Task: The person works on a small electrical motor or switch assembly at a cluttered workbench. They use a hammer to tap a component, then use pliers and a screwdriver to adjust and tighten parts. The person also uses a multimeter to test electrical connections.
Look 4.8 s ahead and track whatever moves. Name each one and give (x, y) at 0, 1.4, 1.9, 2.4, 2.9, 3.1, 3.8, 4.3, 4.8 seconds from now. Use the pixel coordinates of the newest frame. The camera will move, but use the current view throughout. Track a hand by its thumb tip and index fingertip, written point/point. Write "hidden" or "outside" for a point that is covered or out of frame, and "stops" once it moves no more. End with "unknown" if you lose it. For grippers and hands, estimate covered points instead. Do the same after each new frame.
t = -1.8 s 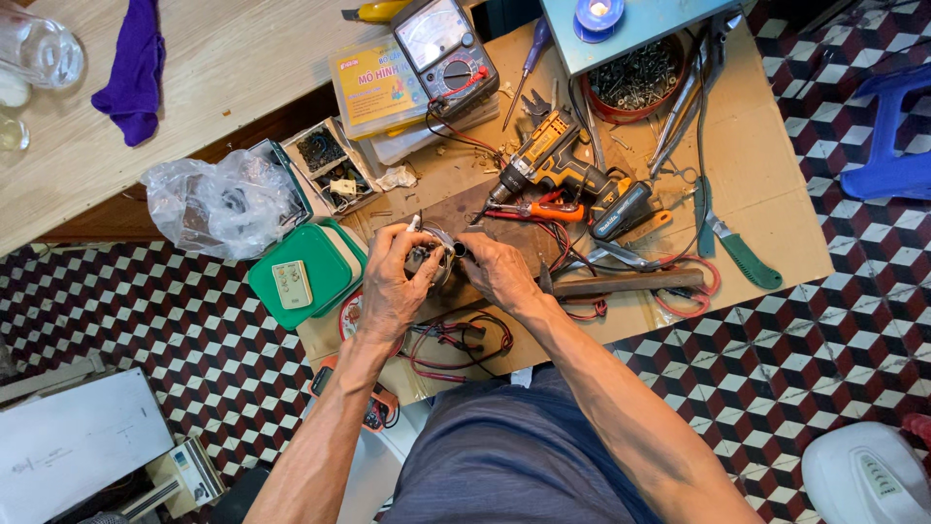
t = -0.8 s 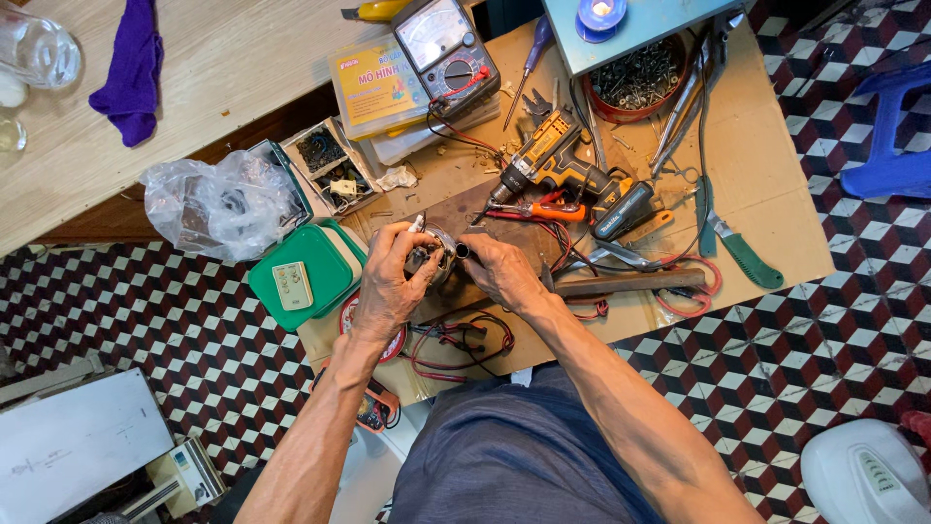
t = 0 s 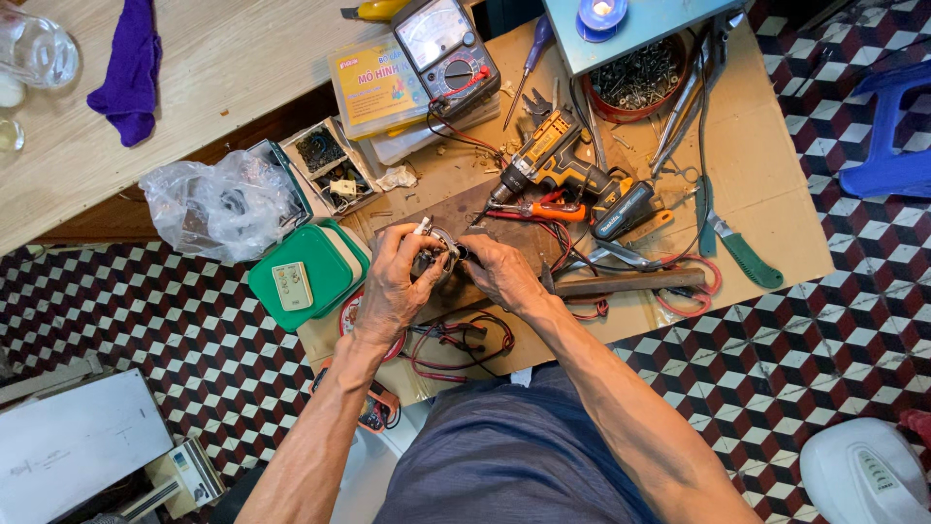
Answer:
small metal electric motor: (436, 258) (407, 265) (402, 267) (403, 266) (443, 270) (445, 267) (453, 270) (445, 275) (430, 284)
left hand: (445, 262)/(434, 243) (392, 239)/(385, 234) (371, 242)/(370, 236) (377, 245)/(375, 240) (452, 270)/(440, 252) (454, 272)/(443, 254) (458, 274)/(448, 258) (461, 279)/(449, 264) (446, 296)/(432, 270)
right hand: (466, 263)/(456, 243) (460, 271)/(450, 248) (458, 272)/(451, 250) (460, 274)/(449, 245) (481, 268)/(460, 246) (482, 268)/(454, 239) (492, 272)/(485, 242) (471, 281)/(468, 258) (463, 282)/(457, 266)

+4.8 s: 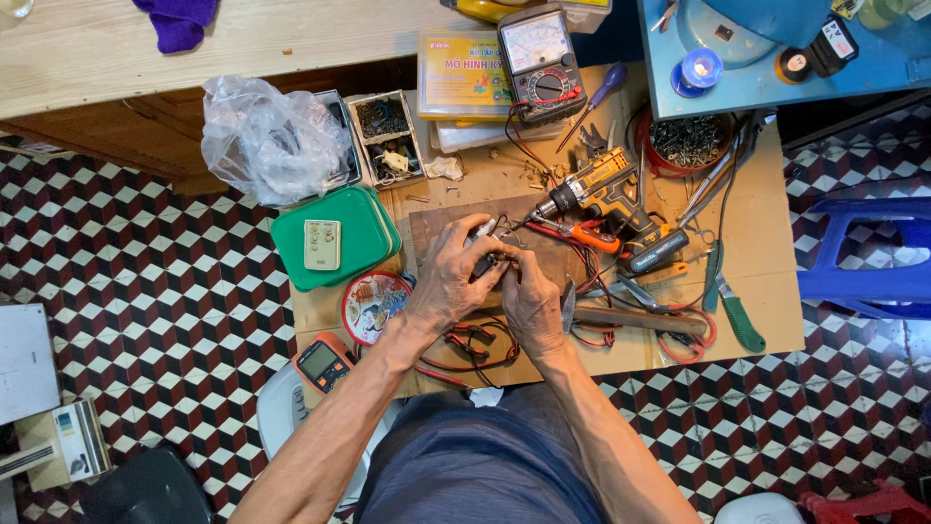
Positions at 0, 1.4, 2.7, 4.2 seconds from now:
small metal electric motor: (487, 262) (495, 254) (494, 247) (461, 252)
hammer with dark wooden handle: (630, 319) (630, 319) (632, 317) (557, 300)
left hand: (506, 275)/(503, 246) (517, 250)/(513, 235) (517, 255)/(511, 240) (518, 265)/(516, 245)
right hand: (511, 270)/(512, 253) (524, 260)/(523, 248) (614, 320)/(614, 307) (537, 328)/(554, 289)

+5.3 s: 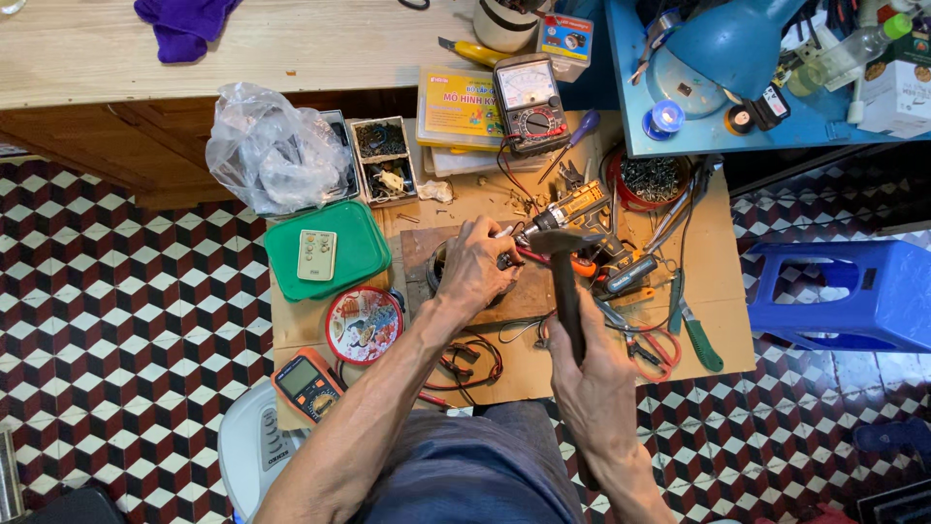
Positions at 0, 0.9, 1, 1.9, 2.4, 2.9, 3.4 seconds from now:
hammer with dark wooden handle: (567, 298) (669, 321) (561, 308) (553, 306) (568, 309) (623, 288) (582, 297)
right hand: (555, 327)/(576, 286) (596, 322)/(633, 285) (562, 321)/(581, 287) (547, 332)/(563, 294) (551, 330)/(576, 291) (602, 334)/(631, 290) (569, 325)/(592, 292)

